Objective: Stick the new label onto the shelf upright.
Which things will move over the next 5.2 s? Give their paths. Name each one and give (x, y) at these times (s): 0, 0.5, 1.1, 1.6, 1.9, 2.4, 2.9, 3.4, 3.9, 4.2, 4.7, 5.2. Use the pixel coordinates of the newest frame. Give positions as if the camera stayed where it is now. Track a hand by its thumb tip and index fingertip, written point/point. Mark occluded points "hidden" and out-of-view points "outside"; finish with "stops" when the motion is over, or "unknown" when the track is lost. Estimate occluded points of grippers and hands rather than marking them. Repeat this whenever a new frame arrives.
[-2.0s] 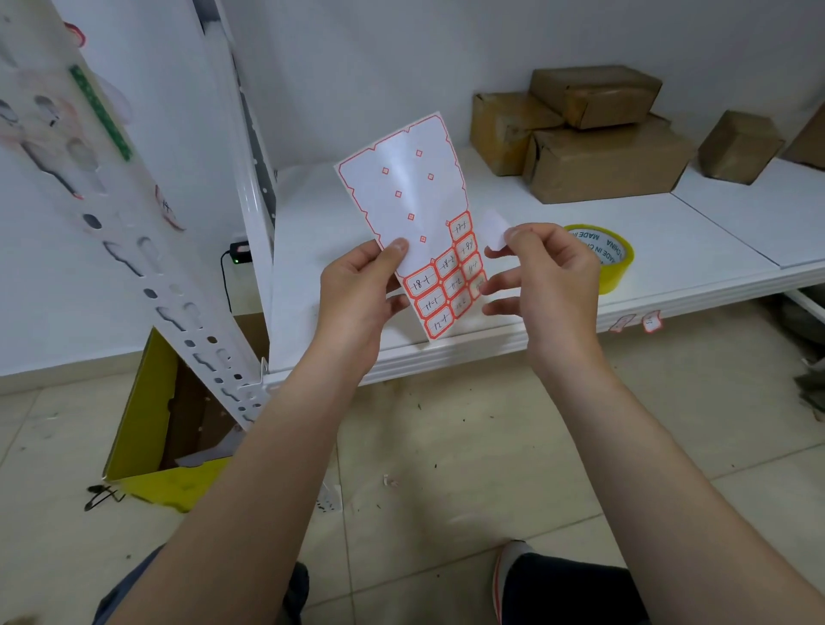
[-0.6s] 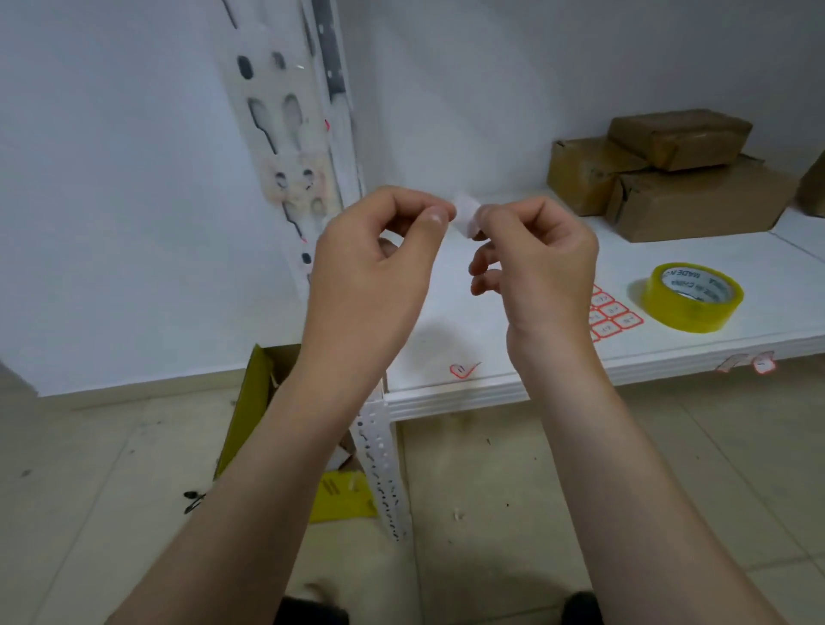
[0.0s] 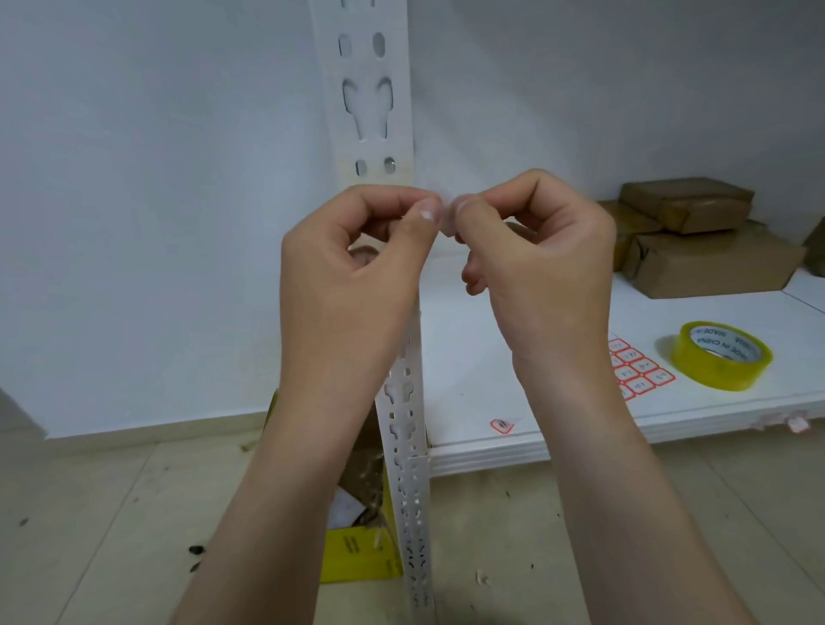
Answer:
red-bordered label marked 17-2: (446, 216) (417, 193) (382, 218) (388, 224) (419, 178) (384, 184) (376, 190) stops
left hand: (430, 201)/(451, 202) (399, 224)/(420, 205) (344, 222)/(364, 209) (346, 211)/(366, 206) (311, 179)/(324, 168) (347, 175)/(353, 175) (354, 178)/(356, 193) stops
right hand: (458, 212)/(466, 228) (418, 208)/(410, 214) (412, 207)/(405, 195) (411, 223)/(410, 231) (438, 176)/(436, 191) (411, 187)/(404, 196) (397, 190)/(392, 197) stops

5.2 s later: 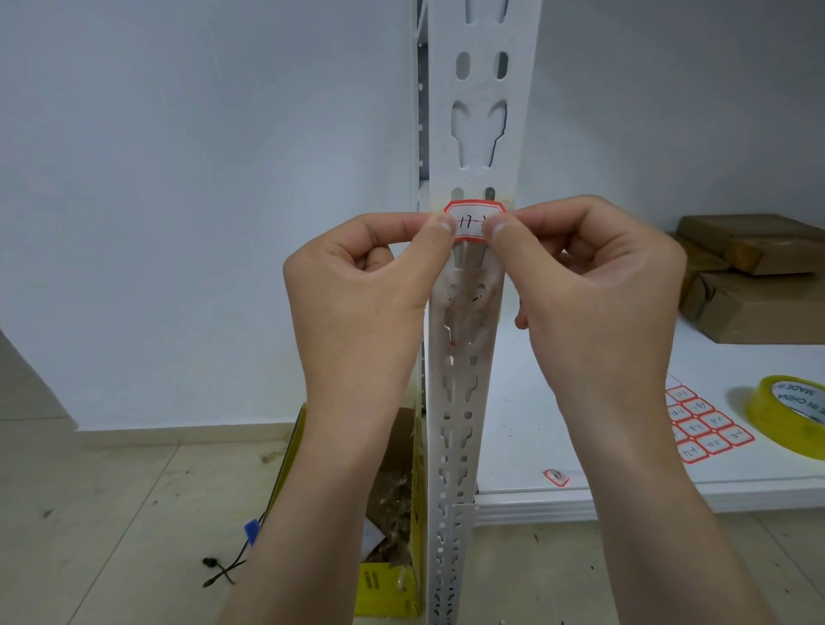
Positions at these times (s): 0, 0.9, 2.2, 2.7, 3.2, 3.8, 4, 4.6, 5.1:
left hand: (446, 210)/(450, 222) (446, 210)/(449, 224) (456, 193)/(437, 170) (448, 203)/(429, 170) (437, 200)/(412, 166) (453, 213)/(418, 164) (439, 217)/(417, 171) (460, 193)/(428, 173) (446, 194)/(432, 170)
right hand: (494, 216)/(500, 229) (510, 209)/(510, 204) (495, 192)/(504, 171) (507, 191)/(509, 170) (509, 200)/(517, 169) (482, 221)/(516, 178) (492, 221)/(513, 178) (500, 189)/(535, 175) (509, 194)/(537, 175)

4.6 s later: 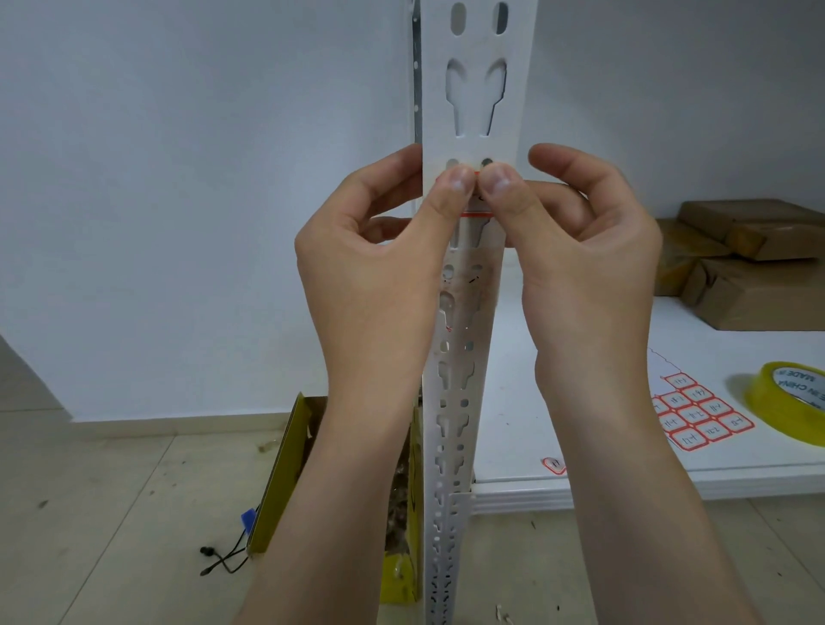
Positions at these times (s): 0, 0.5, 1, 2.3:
left hand: (455, 166)/(422, 145) (441, 167)/(426, 141) (447, 192)/(418, 142) (432, 172)/(422, 154)
right hand: (499, 161)/(536, 147) (508, 166)/(539, 147) (477, 197)/(523, 158) (503, 173)/(538, 156)

